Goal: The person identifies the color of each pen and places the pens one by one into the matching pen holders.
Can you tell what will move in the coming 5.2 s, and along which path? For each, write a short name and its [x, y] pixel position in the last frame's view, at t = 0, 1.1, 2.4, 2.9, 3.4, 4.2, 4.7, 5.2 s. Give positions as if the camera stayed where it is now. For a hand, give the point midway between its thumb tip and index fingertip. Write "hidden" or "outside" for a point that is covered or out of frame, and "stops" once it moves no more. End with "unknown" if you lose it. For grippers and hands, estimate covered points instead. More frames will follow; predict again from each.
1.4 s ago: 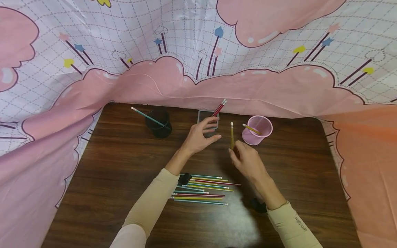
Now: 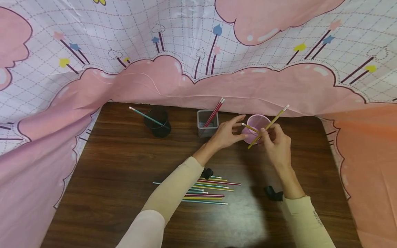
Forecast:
yellow pencil: [269, 127] [285, 115] [272, 124] stops
left hand: [248, 126] [255, 124] [253, 125] [248, 127] [242, 130] [232, 139] [216, 144] [206, 142]
right hand: [263, 129] [279, 117] [276, 120] [273, 131] [255, 141] [247, 148] [234, 159] [224, 168]

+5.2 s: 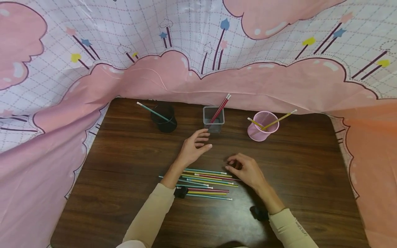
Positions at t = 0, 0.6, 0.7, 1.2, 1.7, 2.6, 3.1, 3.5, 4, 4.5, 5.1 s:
teal pencil: [204, 171] [204, 171] [203, 170] [203, 168] [207, 165] [210, 148] [198, 132] [191, 118] [188, 108] [180, 109] [175, 113]
left hand: [211, 138] [200, 137] [199, 137] [191, 136] [180, 134] [161, 122] [161, 116] stops
right hand: [229, 164] [225, 169] [226, 169] [228, 166] [232, 160] [239, 142] [228, 126] [220, 111] [215, 100] [199, 95] [194, 95]

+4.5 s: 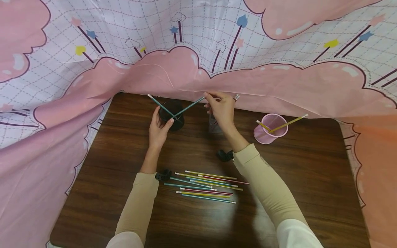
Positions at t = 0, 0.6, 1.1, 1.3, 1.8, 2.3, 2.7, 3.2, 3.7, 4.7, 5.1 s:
left hand: [169, 113] [169, 113] [164, 113] [163, 113] [162, 117] [172, 132] [182, 141] [191, 157] [194, 164] [194, 170] [194, 164]
right hand: [208, 94] [203, 94] [208, 97] [211, 98] [218, 100] [221, 113] [228, 116] [237, 125] [251, 129] [283, 133] [284, 132]

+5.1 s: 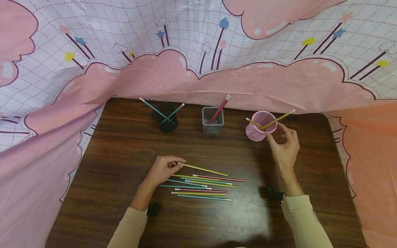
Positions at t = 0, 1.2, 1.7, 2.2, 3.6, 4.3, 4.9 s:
yellow pencil: [202, 169] [202, 146] [204, 134] [215, 121] [243, 117] [254, 121] [254, 121]
left hand: [187, 164] [188, 143] [189, 132] [199, 120] [235, 111] [242, 112] [229, 115]

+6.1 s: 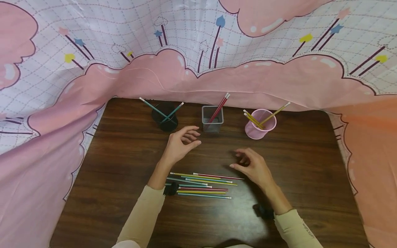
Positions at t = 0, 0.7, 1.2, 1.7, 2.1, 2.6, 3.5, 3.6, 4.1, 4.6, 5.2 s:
red pencil: [218, 176] [218, 176] [217, 173] [218, 167] [222, 146] [232, 133] [233, 108] [232, 107] [220, 109] stops
left hand: [202, 135] [197, 151] [192, 158] [190, 160] [190, 157] [189, 162] [183, 167] [183, 167] [181, 169] stops
right hand: [236, 159] [227, 168] [225, 171] [230, 168] [228, 153] [232, 136] [231, 111] [230, 108] [226, 105] [228, 100] [228, 107]

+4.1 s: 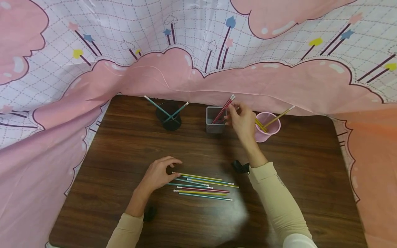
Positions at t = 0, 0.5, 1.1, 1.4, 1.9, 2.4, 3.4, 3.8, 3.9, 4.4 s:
yellow pencil: [197, 176] [197, 176] [197, 176] [198, 175] [196, 172] [195, 170] [187, 152] [193, 146] [194, 145] [200, 138]
left hand: [184, 169] [184, 170] [184, 171] [184, 173] [183, 168] [183, 165] [177, 147] [182, 141] [184, 139] [190, 132]
right hand: [231, 106] [234, 101] [234, 108] [234, 113] [229, 129] [233, 130] [233, 140] [232, 145] [233, 146] [229, 153]

